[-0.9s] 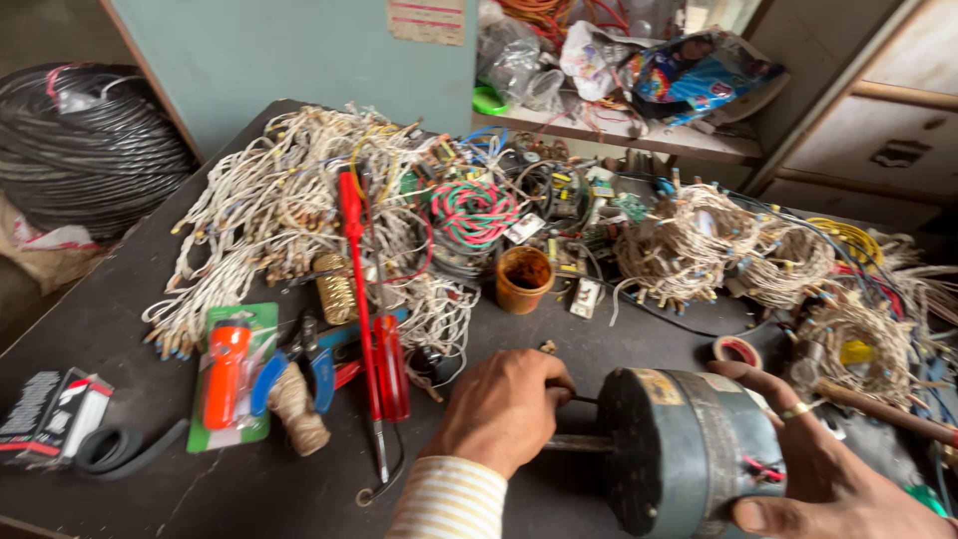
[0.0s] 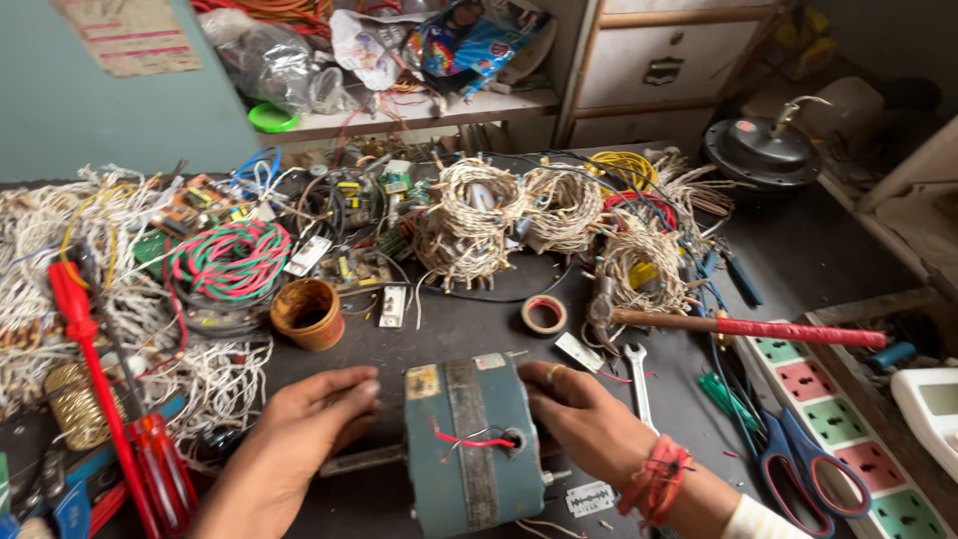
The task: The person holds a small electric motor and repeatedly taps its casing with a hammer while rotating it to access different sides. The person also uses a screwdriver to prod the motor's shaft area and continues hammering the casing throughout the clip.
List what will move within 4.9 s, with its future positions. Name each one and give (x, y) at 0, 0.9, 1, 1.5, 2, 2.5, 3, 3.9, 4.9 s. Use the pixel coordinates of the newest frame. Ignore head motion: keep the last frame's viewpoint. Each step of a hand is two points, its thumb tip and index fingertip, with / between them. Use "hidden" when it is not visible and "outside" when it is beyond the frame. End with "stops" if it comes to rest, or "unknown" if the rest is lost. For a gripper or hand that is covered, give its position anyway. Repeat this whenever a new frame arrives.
small blue-grey electric motor: (472, 442) (471, 448) (469, 448) (457, 459) (457, 434) (437, 415) (441, 465) (440, 444) (438, 454)
long thin metal bolt: (386, 395) (376, 407) (374, 405) (366, 397) (362, 389) (355, 344) (358, 377) (337, 377) (331, 391)
left hand: (367, 399)/(375, 385) (354, 398)/(354, 373) (355, 395)/(354, 372) (356, 376)/(363, 358) (351, 369)/(363, 358) (330, 334)/(339, 312) (346, 370)/(367, 355) (313, 370)/(338, 356) (284, 368)/(303, 373)
right hand: (522, 395)/(508, 374) (529, 361)/(499, 392) (515, 414)/(527, 373) (492, 466)/(504, 334) (486, 412)/(518, 364) (453, 496)/(483, 294) outside/(512, 333) outside/(494, 352) outside/(478, 357)

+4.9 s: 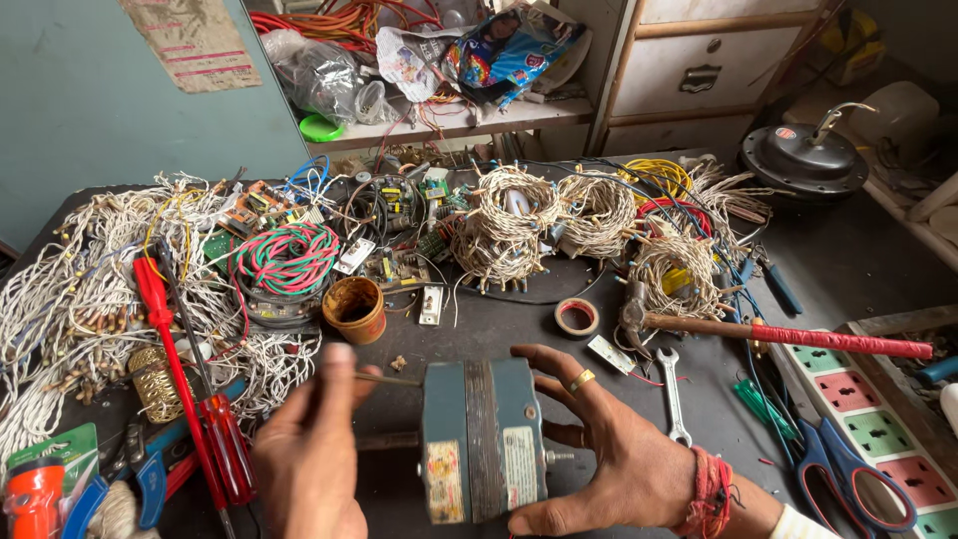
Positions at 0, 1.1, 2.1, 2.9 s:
small blue-grey electric motor: (482, 439) (481, 433) (487, 409) (485, 410)
left hand: (343, 355)/(358, 362) (414, 386)/(410, 355) (548, 413)/(431, 354) (549, 408)/(431, 359)
right hand: (528, 524)/(519, 351) (527, 519)/(520, 349) (613, 336)/(593, 340) (686, 401)/(711, 397)

